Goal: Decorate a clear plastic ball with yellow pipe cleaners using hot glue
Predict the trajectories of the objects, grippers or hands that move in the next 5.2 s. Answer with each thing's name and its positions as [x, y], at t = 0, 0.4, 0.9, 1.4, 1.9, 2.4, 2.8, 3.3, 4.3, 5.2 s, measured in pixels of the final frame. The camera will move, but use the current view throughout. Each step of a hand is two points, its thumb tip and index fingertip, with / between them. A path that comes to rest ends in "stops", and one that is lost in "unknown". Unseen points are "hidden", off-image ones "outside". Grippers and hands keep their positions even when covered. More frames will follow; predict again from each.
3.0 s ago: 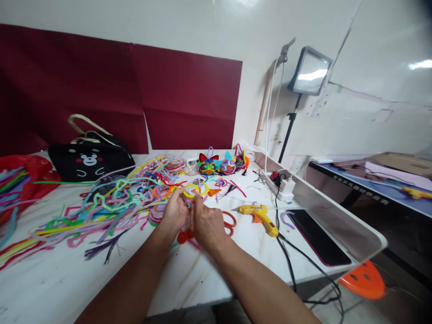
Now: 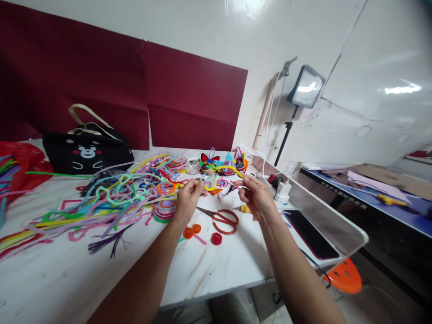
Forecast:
short yellow pipe cleaner: [229, 167] [243, 195] [240, 243] stops
yellow hot glue gun: [246, 209] [246, 209] [246, 209] [260, 210] [260, 208] [259, 183] [244, 174] [241, 184] [234, 192] [233, 194]
left hand: [207, 184]/[202, 190] [200, 179]/[194, 188] [199, 178]/[196, 186] [200, 177]/[196, 184] [204, 179]/[200, 186] [206, 182]/[202, 188] [207, 182]/[203, 189] [209, 184]/[205, 190] [208, 187]/[207, 193] [207, 187]/[207, 195]
right hand: [243, 178]/[241, 176] [246, 195]/[244, 189] [232, 220]/[226, 215] [268, 226]/[263, 221] [267, 214]/[267, 212] [266, 191]/[259, 190] [242, 186]/[246, 186] [236, 195]/[238, 193] [230, 202]/[230, 199] [233, 203]/[231, 202]

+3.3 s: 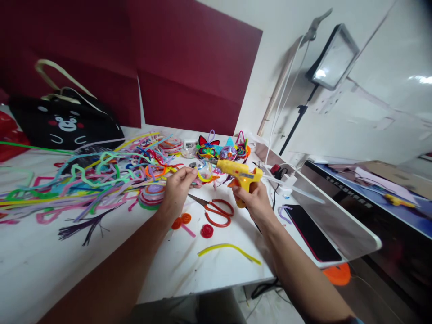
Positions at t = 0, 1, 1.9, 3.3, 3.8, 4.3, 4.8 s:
yellow hot glue gun: [240, 173] [230, 182] [228, 184] [229, 184] [230, 183] [230, 183] [244, 176]
right hand: [232, 186]/[235, 183] [225, 193]/[225, 189] [227, 195]/[226, 193] [228, 195]/[226, 193] [228, 194]/[228, 193] [229, 192]/[228, 195] [233, 182]/[240, 183]

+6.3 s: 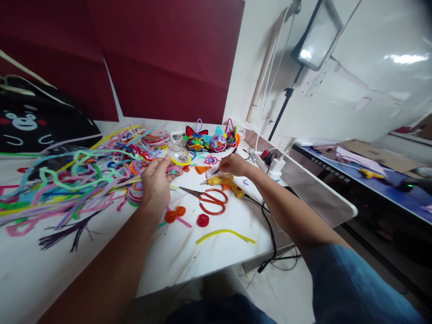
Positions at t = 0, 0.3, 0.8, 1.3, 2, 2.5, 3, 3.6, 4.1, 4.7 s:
clear plastic ball with yellow trim: [179, 156] [181, 158] [185, 160] [189, 163] [187, 165] [188, 165] [186, 166] stops
short yellow pipe cleaner: [225, 231] [225, 233] [205, 208] [195, 162] [192, 164] [191, 164] [189, 166] [187, 168] [184, 163] [184, 160]
left hand: [172, 156]/[169, 163] [175, 157]/[170, 164] [182, 160]/[178, 169] [184, 162]/[185, 164] [185, 163]/[186, 164] [184, 162]/[185, 163] [182, 161]/[184, 168] [180, 163]/[179, 174] [176, 162]/[176, 172] [175, 162]/[175, 168]
right hand: [224, 169]/[221, 171] [214, 232]/[214, 232] [213, 210]/[213, 213] [198, 157]/[199, 161] [191, 156]/[194, 160] [191, 157]/[193, 161] [191, 159]/[193, 162] [190, 160]/[190, 164] [192, 159]/[194, 160] [193, 158]/[196, 159]

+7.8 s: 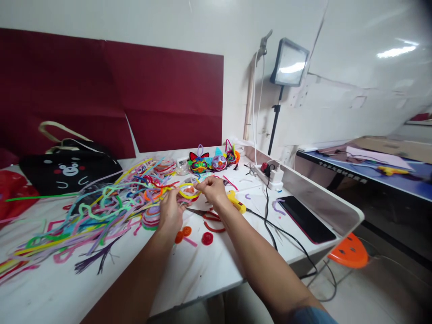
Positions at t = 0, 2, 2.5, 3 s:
left hand: [181, 189]/[180, 190] [185, 199]/[181, 196] [181, 200]/[174, 197] [183, 198]/[177, 195]

